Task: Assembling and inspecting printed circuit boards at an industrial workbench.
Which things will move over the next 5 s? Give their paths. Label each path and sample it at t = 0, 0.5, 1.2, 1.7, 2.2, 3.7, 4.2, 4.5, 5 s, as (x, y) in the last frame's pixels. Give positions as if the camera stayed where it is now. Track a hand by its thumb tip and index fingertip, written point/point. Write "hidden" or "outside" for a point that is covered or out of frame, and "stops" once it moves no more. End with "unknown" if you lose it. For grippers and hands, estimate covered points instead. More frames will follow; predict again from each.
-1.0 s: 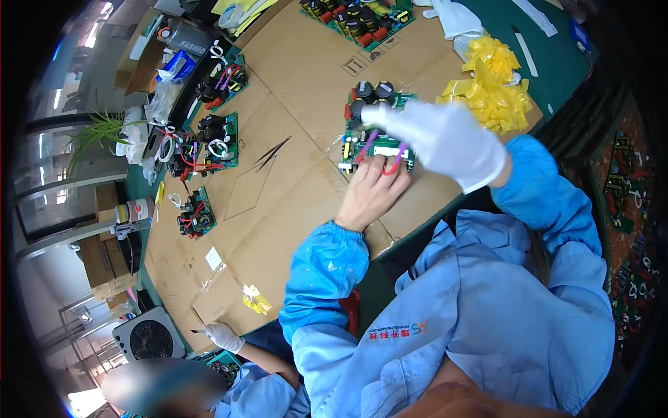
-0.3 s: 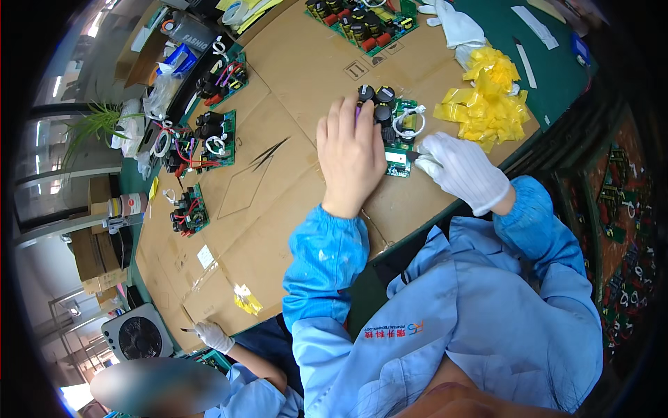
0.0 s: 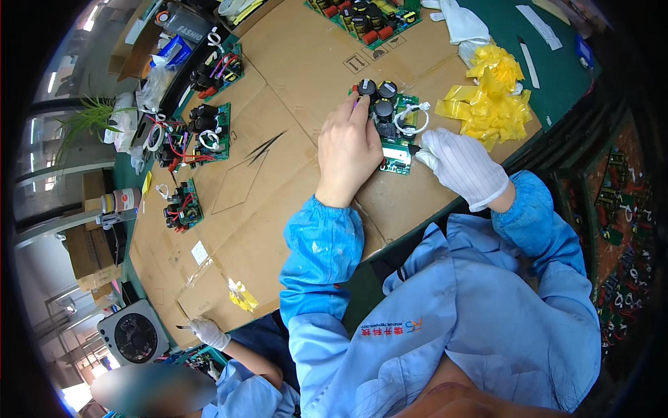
small dark-tipped hand tool with pale handle: (420, 153) (419, 152) (459, 138) (463, 138) (426, 142) (430, 141) (430, 142) (430, 139) (429, 128)
left hand: (367, 122)/(366, 97) (367, 121)/(367, 97) (365, 124)/(371, 99) (415, 130)/(408, 98) (374, 135)/(381, 98) (382, 138)/(382, 102) (383, 140)/(382, 101) (382, 140)/(382, 102) (382, 135)/(384, 99)
right hand: (422, 156)/(430, 145) (420, 158)/(424, 140) (458, 134)/(448, 117) (464, 137)/(466, 116) (429, 143)/(418, 126) (430, 144)/(421, 124) (427, 143)/(422, 126) (431, 142)/(421, 127) (428, 130)/(419, 114)

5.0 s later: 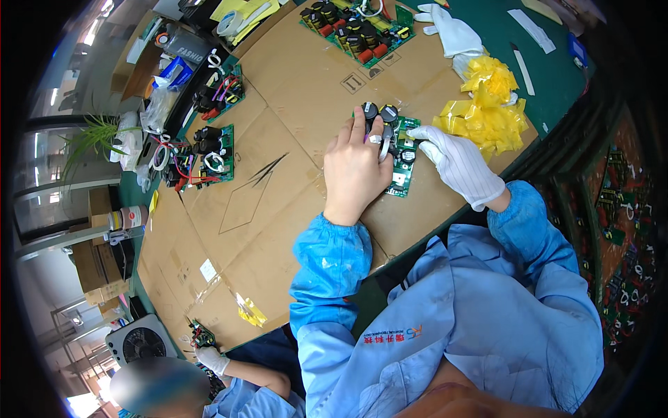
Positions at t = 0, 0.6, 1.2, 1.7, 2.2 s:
green circuit board with black capacitors and wires: (387, 149) (386, 150) (390, 150) (356, 148) (332, 159)
small dark-tipped hand tool with pale handle: (424, 145) (423, 151) (453, 155) (482, 161) (460, 166)
piece of yellow tape: (409, 137) (407, 139) (487, 107) hidden hidden
left hand: (378, 154)/(379, 118) (378, 154)/(377, 119) (371, 148)/(378, 118) (315, 155)/(325, 131) (287, 186)/(294, 158)
right hand: (423, 147)/(414, 132) (429, 153)/(414, 136) (498, 139)/(489, 112) (482, 155)/(482, 115) (461, 165)/(453, 132)

